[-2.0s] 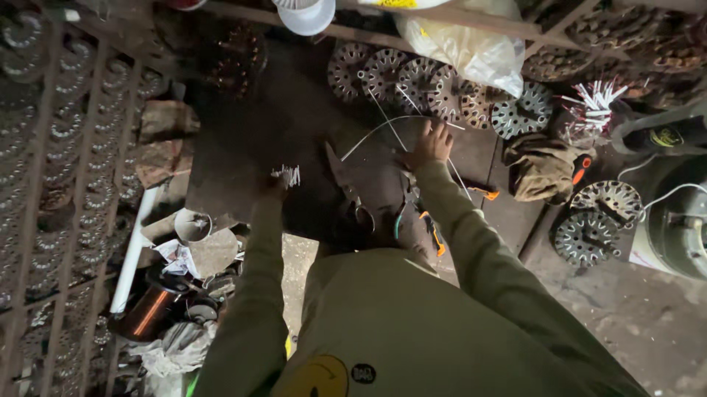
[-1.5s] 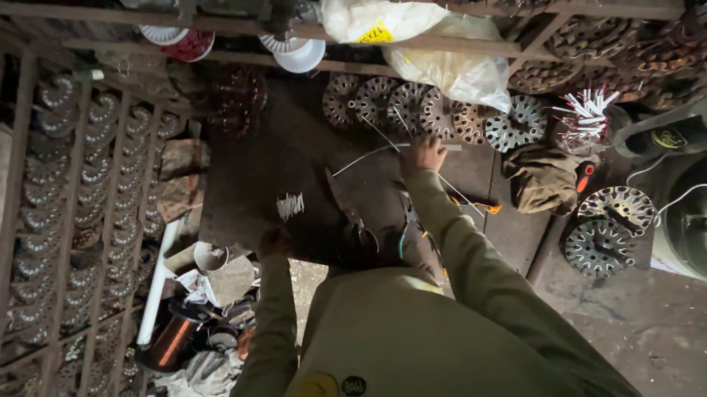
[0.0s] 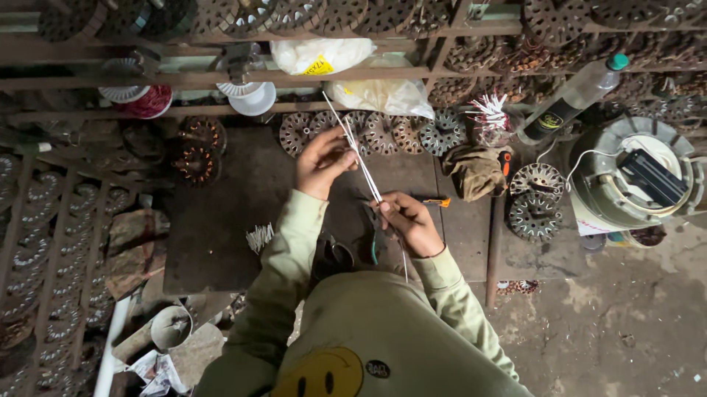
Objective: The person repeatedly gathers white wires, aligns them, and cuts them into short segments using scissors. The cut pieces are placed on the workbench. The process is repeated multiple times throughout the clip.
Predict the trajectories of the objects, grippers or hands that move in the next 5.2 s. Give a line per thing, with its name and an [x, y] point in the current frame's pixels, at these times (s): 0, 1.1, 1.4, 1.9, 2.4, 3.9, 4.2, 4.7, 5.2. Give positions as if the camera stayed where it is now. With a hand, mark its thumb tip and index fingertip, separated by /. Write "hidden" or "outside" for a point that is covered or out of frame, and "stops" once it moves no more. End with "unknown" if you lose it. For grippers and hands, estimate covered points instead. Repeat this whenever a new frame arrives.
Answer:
bunch of long white wires: [366, 174] [358, 167] [365, 174] [362, 176] [367, 171] [362, 166] [365, 165] [366, 160] [449, 150]
left hand: [350, 156]/[345, 130] [331, 132]/[321, 99] [331, 142]/[324, 112] [328, 141]/[323, 116] [332, 140]/[323, 114] [345, 142]/[344, 122] [354, 149]/[352, 130] [356, 150]/[352, 132] [371, 164]/[363, 146]
right hand: [384, 207]/[374, 208] [386, 206]/[374, 212] [386, 188]/[376, 193] [379, 184]/[370, 192] [384, 182]/[380, 193] [381, 187]/[373, 198] [381, 178]/[372, 188] [372, 163]/[371, 166] [471, 141]/[453, 139]

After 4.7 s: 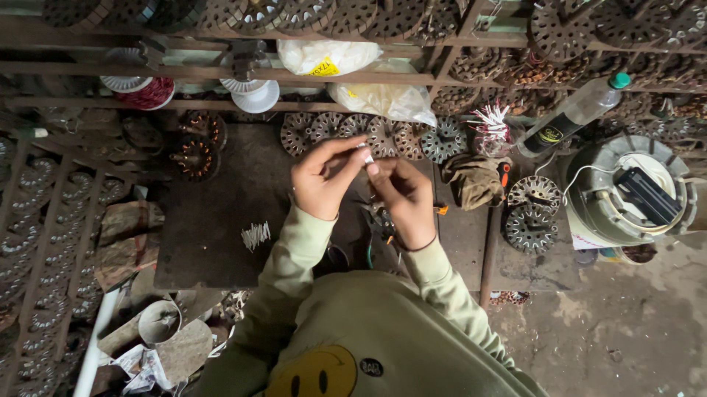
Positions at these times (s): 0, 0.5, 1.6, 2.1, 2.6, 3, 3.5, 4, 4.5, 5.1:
bunch of long white wires: [370, 162] [451, 156] [399, 213] [401, 221] [407, 222] [410, 228] [394, 175] [367, 168] [280, 144] [300, 129]
large metal scissors: [334, 254] [334, 254] [334, 254] [334, 254] [334, 254] [334, 254] [334, 254] [334, 254] [334, 254] [314, 216]
left hand: [361, 153]/[358, 135] [375, 166]/[368, 148] [390, 166]/[398, 145] [396, 172]/[405, 155] [403, 171]/[410, 152] [402, 176]/[409, 165] [389, 166]/[385, 133] [370, 183]/[370, 154] [240, 144]/[239, 144] [259, 135]/[258, 135]
right hand: [376, 166]/[374, 169] [472, 149]/[455, 146] [413, 186]/[413, 178] [412, 184]/[411, 182] [415, 180]/[411, 179] [413, 184]/[408, 188] [401, 184]/[388, 187] [375, 184]/[373, 190] [352, 218]/[355, 201] [343, 267]/[353, 249]

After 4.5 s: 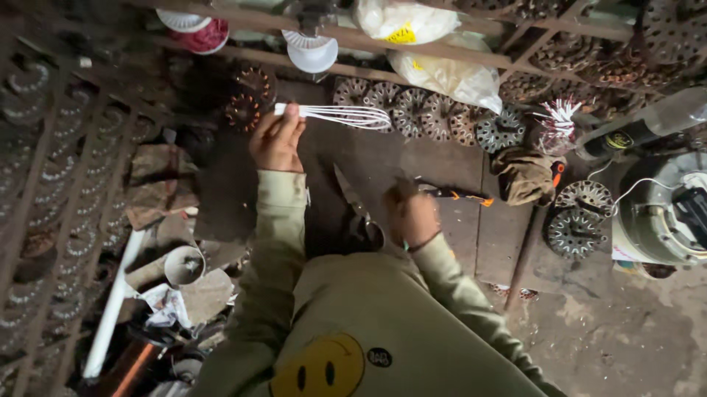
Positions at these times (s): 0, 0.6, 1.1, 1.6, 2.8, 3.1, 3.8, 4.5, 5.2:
bunch of long white wires: [335, 115] [356, 103] [386, 99] [426, 118] [479, 130] [478, 137] [486, 158] [462, 164] [447, 161]
large metal scissors: [359, 210] [370, 211] [364, 191] [380, 148] [427, 159] [439, 158] [445, 167] [443, 169] [442, 173]
left hand: [293, 109]/[292, 108] [310, 99]/[309, 98] [333, 93]/[334, 90] [372, 103]/[368, 108] [427, 120]/[424, 118] [436, 126]/[426, 128] [440, 137]/[433, 138] [440, 140]/[434, 142] [433, 138]/[427, 140]
right hand: [391, 200]/[397, 183] [366, 241]/[379, 225] [347, 216]/[359, 214] [359, 196]/[367, 162] [397, 208]/[400, 194] [405, 204]/[407, 181] [410, 211]/[413, 182] [405, 212]/[417, 178] [409, 218]/[406, 206]

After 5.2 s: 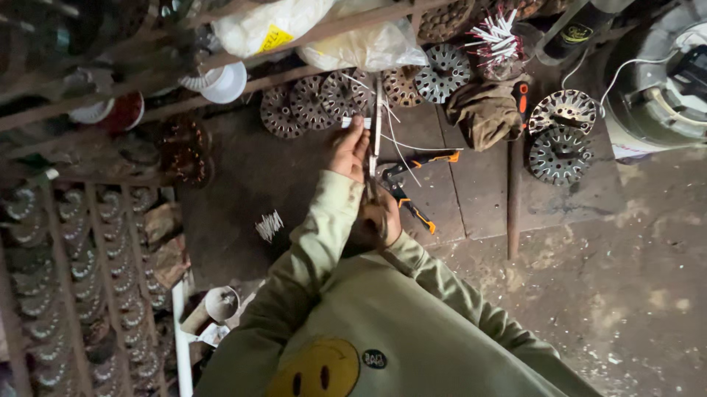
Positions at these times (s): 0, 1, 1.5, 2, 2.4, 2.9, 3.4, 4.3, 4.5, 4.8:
bunch of long white wires: [394, 135] [394, 135] [394, 135] [379, 129] [355, 112] [387, 149] [365, 190] [318, 208] [304, 208] [292, 204]
large metal scissors: [373, 161] [339, 207] [351, 220] stops
bunch of short white wire pieces: [270, 226] [283, 218] [288, 221] [272, 224] stops
left hand: [357, 124]/[353, 127] [291, 215]/[284, 215] [284, 216]/[279, 214] [300, 232]/[289, 229] [333, 196]/[326, 187] [386, 169]/[387, 154] [375, 174]/[379, 166] [337, 187]/[337, 170] [324, 182]/[319, 161] [309, 178]/[298, 144]
right hand: [367, 211]/[361, 200] [362, 233]/[370, 203] [405, 167]/[419, 156] [393, 151]/[395, 136] [385, 154]/[386, 143] [393, 196]/[394, 198] [373, 246]/[377, 236] [340, 181]/[333, 179] [329, 188]/[323, 187] [325, 199]/[322, 199]

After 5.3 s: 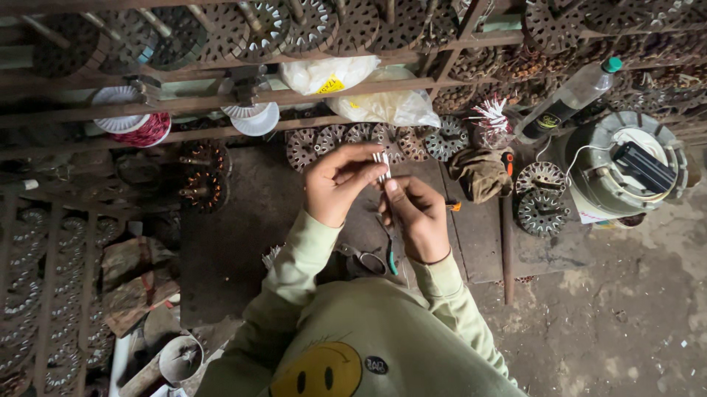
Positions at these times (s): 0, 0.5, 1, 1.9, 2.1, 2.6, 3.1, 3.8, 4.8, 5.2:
bunch of long white wires: [383, 169] [386, 168] [384, 169] [348, 173] [357, 178] [326, 186] [333, 186] [361, 181] [359, 180] [357, 195]
large metal scissors: [358, 256] [358, 256] [358, 256] [358, 256] [358, 256] [350, 246] [348, 252] [335, 221] [346, 225] [340, 232]
left hand: [380, 172]/[378, 148] [383, 172]/[383, 151] [386, 176]/[382, 160] [353, 181]/[352, 170] [324, 174]/[324, 171] [283, 200]/[283, 202] [290, 202]/[290, 203] [312, 196]/[315, 197] [329, 189]/[331, 195] [318, 193]/[318, 195]
right hand: [391, 186]/[379, 189] [389, 189]/[381, 188] [389, 190]/[383, 195] [358, 191]/[363, 191] [354, 194]/[363, 168] [360, 278]/[365, 262] [348, 271]/[352, 273] [333, 249]/[327, 238] [349, 256]/[345, 254] [344, 259]/[341, 257]

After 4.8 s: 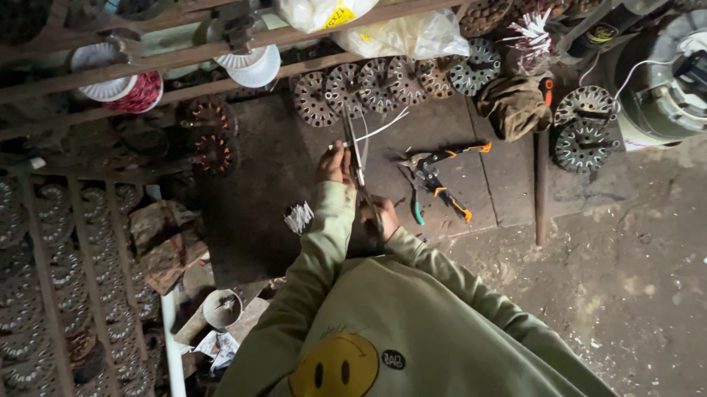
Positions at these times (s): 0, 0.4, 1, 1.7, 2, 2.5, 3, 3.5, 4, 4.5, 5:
bunch of long white wires: [373, 132] [371, 150] [371, 150] [370, 158] [378, 165] [311, 153] [376, 172] [363, 186] [346, 196] [358, 201] [367, 194]
large metal scissors: [360, 176] [354, 182] [356, 206] [353, 213] stops
left hand: [338, 146]/[342, 151] [327, 149]/[327, 150] [307, 205]/[294, 206] [300, 207]/[293, 203] [296, 220]/[289, 213] [303, 180]/[292, 170] [352, 149]/[342, 126] [344, 136]/[340, 113] [338, 145]/[333, 120] [353, 150]/[348, 128] [362, 157]/[359, 139]
right hand: [365, 214]/[361, 213] [360, 215]/[356, 214] [362, 228]/[368, 215] [383, 186]/[359, 176] [374, 178]/[364, 172] [338, 169]/[330, 153] [381, 176]/[379, 172] [388, 188]/[386, 186] [380, 188]/[378, 183] [379, 186]/[377, 180] [376, 174]/[373, 171]

